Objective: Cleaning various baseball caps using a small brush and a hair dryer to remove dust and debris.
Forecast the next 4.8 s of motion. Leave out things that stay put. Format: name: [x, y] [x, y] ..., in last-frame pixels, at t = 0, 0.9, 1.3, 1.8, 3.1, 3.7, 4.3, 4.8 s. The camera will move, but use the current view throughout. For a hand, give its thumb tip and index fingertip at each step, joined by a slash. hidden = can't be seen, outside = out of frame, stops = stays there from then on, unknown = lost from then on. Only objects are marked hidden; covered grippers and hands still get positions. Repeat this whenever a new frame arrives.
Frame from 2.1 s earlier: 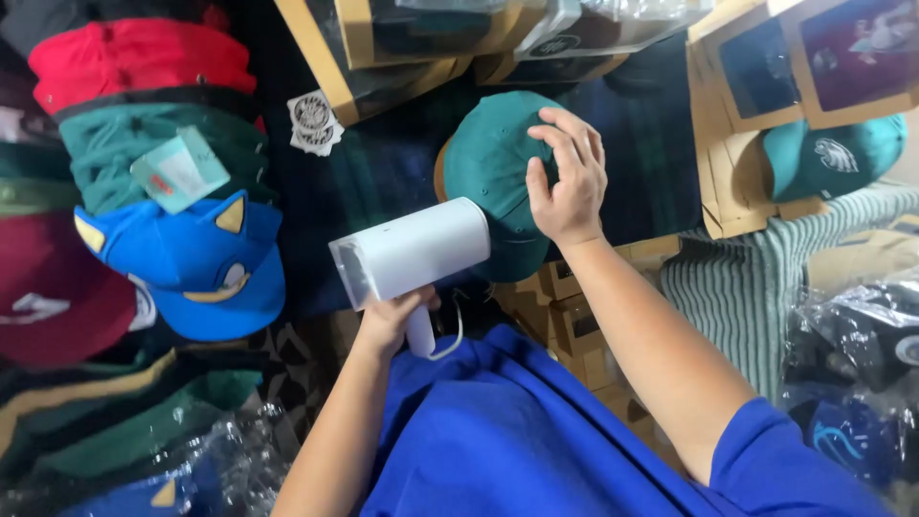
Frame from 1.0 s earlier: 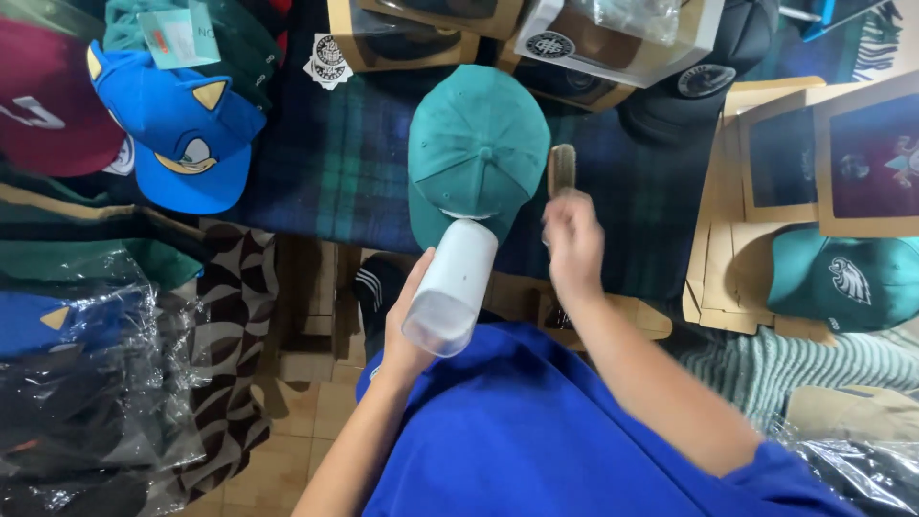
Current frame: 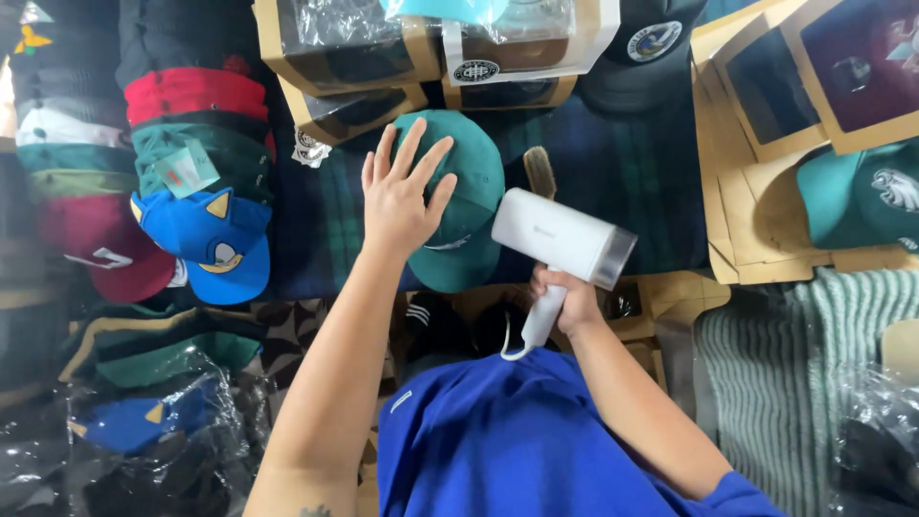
white handheld dryer: [560, 241] [507, 237] [452, 258] [508, 288] [461, 310] [537, 283] [570, 196] [534, 134]
left hand: [451, 176]/[451, 143] [450, 122]/[480, 123] [464, 151]/[482, 123] [468, 157]/[484, 122] [470, 157]/[484, 122] [469, 159]/[480, 122] [462, 132]/[463, 107] [432, 102]/[428, 108]
right hand: [540, 274]/[541, 283] [464, 271]/[491, 264] [419, 294]/[468, 241] [490, 310]/[469, 314] [459, 331]/[470, 304] [495, 294]/[504, 313] [549, 229]/[553, 237] [529, 187]/[547, 172]

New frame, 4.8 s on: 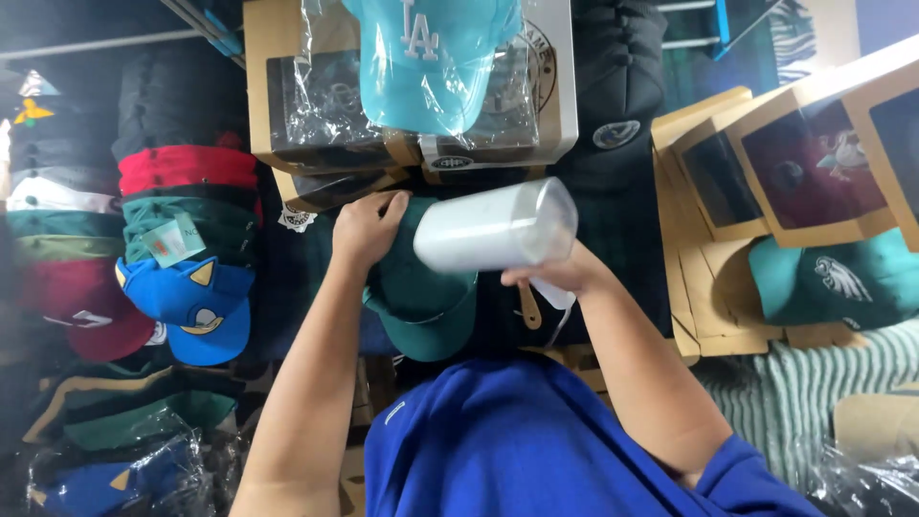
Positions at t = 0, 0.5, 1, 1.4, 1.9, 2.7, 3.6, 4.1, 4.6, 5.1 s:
white handheld dryer: [497, 230] [602, 251] [604, 264] stops
small wooden brush: [528, 302] [528, 302] [528, 302] [473, 275] [304, 276] [408, 258] [321, 281] [369, 315] [325, 345] [363, 372]
left hand: [406, 193]/[404, 195] [407, 196]/[405, 197] [394, 248]/[385, 214] [391, 249]/[382, 216] [379, 248]/[379, 217] [348, 251]/[368, 221] [352, 253]/[366, 221] [372, 263]/[371, 223] [377, 264]/[372, 222] [379, 268]/[378, 223]
right hand: [491, 281]/[508, 267] [585, 270]/[585, 263] [590, 302]/[593, 302] [514, 296]/[536, 262] [461, 280]/[461, 252] [499, 268]/[501, 252] [453, 321]/[471, 293] [470, 330]/[491, 312] [412, 371]/[417, 363] [456, 410]/[456, 392]

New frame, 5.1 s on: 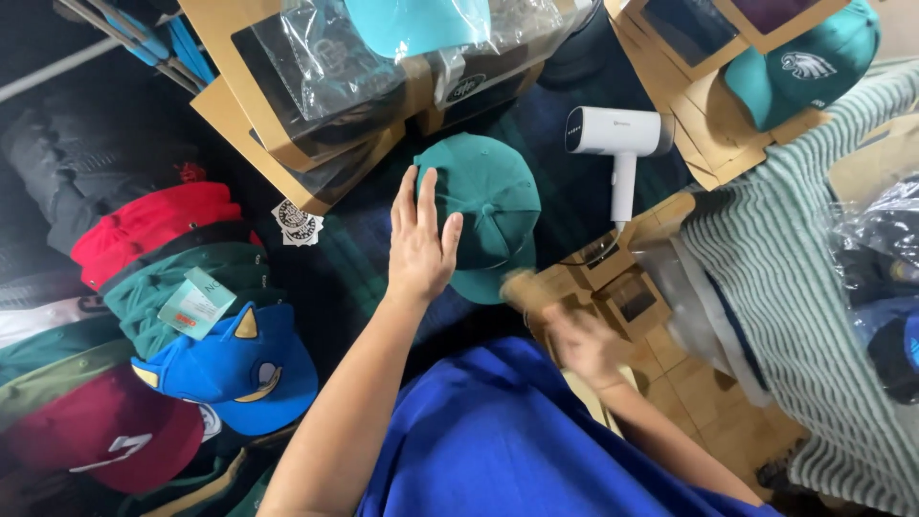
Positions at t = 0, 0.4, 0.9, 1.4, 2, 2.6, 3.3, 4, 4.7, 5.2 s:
small wooden brush: [534, 299] [548, 240] [485, 137] [422, 218] [396, 205] [415, 261] [447, 287] [433, 357] [399, 234] [398, 245]
left hand: [457, 215]/[431, 171] [457, 214]/[433, 168] [428, 219]/[422, 192] [448, 266]/[415, 227] [406, 234]/[389, 200] [431, 288]/[407, 256] [476, 299]/[440, 286] [460, 369]/[428, 360] [419, 259]/[403, 246] [402, 264]/[390, 243]
right hand: [557, 330]/[550, 314] [551, 266]/[552, 246] [522, 168]/[505, 134] [485, 215]/[476, 219] [475, 177]/[455, 158] [476, 172]/[457, 157] [468, 207]/[445, 177] [473, 211]/[447, 181] [498, 192]/[474, 155] [497, 172]/[485, 153]

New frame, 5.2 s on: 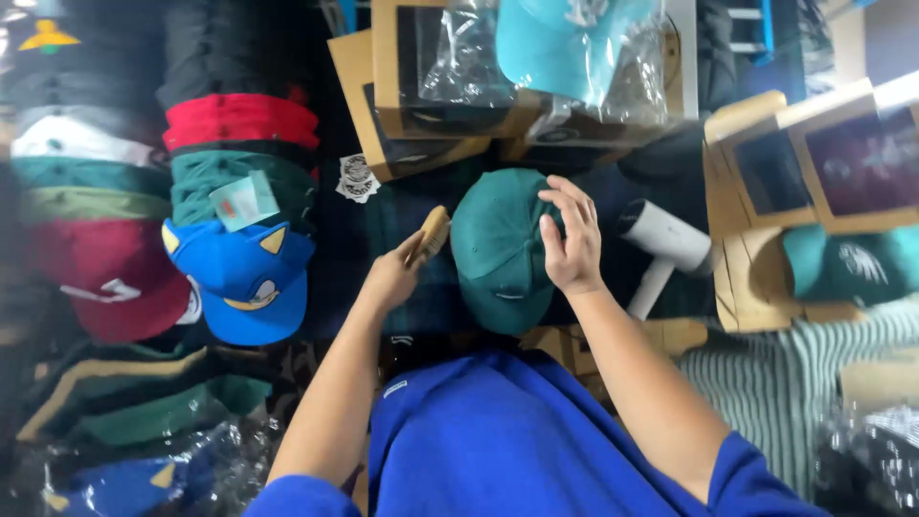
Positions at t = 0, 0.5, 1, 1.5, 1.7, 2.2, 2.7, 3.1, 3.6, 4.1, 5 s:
small wooden brush: [428, 238] [382, 237] [374, 247] stops
green cap with white logo: [504, 247] [504, 247] [515, 249] [583, 268] [629, 319] [548, 289] [579, 304] [535, 286] [506, 292] [508, 284] [492, 295]
left hand: [422, 257]/[421, 234] [387, 263]/[368, 249] [463, 263]/[442, 221] [516, 304]/[511, 275] [550, 351]/[550, 336] [479, 315]/[471, 303] [505, 336]/[516, 312] [469, 304]/[478, 289] [447, 267]/[441, 251] [443, 259]/[432, 237] [448, 242]/[465, 258]
right hand: [545, 215]/[543, 195] [562, 213]/[558, 193] [576, 253]/[579, 206] [658, 234]/[639, 233] [686, 256]/[676, 285] [581, 213]/[571, 224] [634, 239]/[620, 251] [591, 219]/[578, 223] [567, 248]/[558, 252] [570, 239]/[563, 245] [566, 272]/[532, 269]

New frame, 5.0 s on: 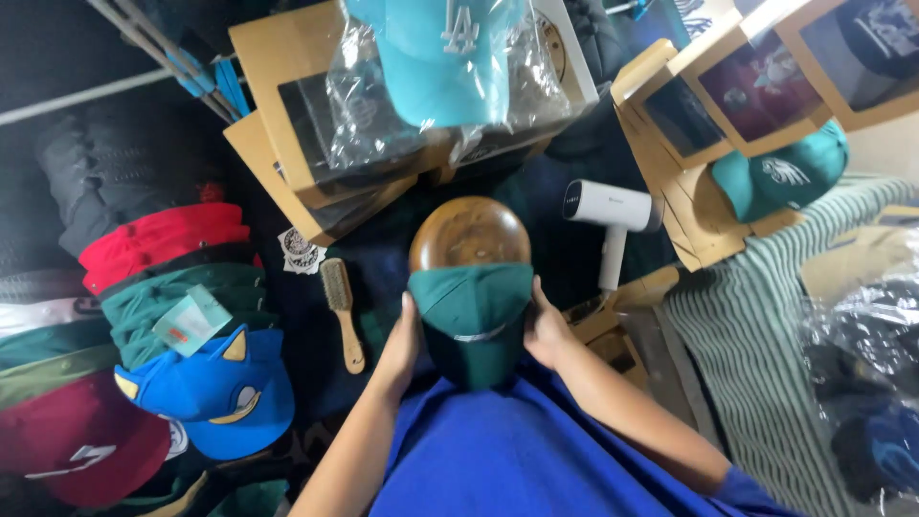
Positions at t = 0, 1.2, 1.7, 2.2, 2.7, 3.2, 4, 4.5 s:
green cap with white logo: [471, 319] [591, 98] [595, 113] stops
green cap with white logo: [780, 174] [780, 174] [780, 174] [787, 177] [825, 190] [583, 220] [473, 267] [487, 266]
left hand: [410, 286]/[433, 292] [597, 156]/[571, 130] [623, 156]/[604, 141] [717, 192]/[682, 196] [728, 195]/[721, 194] [484, 219]/[490, 226] [436, 316]/[431, 331] [486, 319]/[438, 305]
right hand: [532, 272]/[500, 278] [605, 134]/[617, 102] [648, 159]/[643, 141] [734, 241]/[723, 238] [738, 232]/[724, 218] [592, 189]/[580, 172] [552, 201]/[539, 195] [490, 176]/[467, 194]

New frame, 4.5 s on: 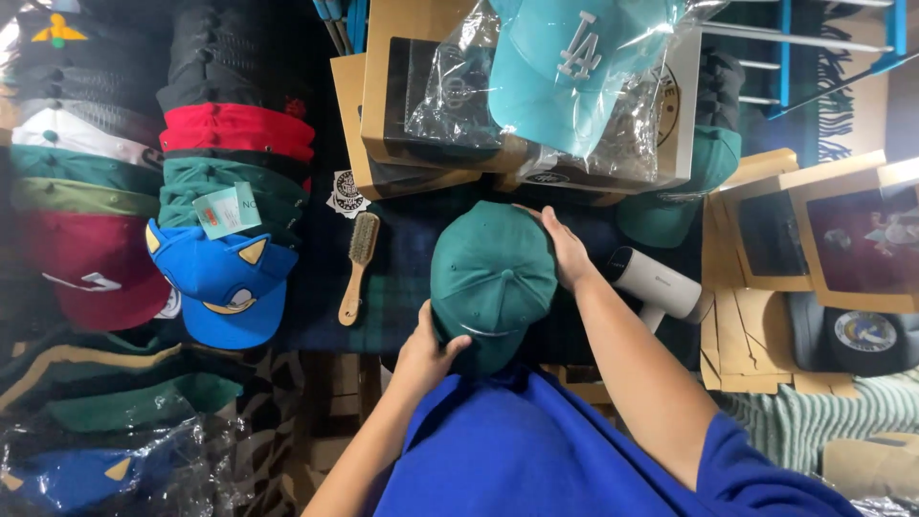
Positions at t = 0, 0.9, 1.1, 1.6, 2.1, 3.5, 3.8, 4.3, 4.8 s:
small wooden brush: [358, 266] [363, 244] [363, 261] [467, 221] [447, 241] [455, 356] [415, 286] [474, 355] [524, 378]
left hand: [470, 333]/[434, 298] [396, 265]/[371, 243] [372, 293]/[344, 260] [439, 252]/[447, 228] [417, 275]/[427, 244] [461, 396]/[444, 369] [434, 328]/[410, 302] [480, 400]/[465, 373] [511, 419]/[514, 390]
right hand: [533, 202]/[507, 208] [542, 249]/[547, 215] [516, 257]/[523, 228] [522, 255]/[518, 234] [521, 254]/[516, 235] [510, 227]/[497, 220] [508, 228]/[498, 222] [513, 229]/[500, 218] [579, 290]/[568, 290]

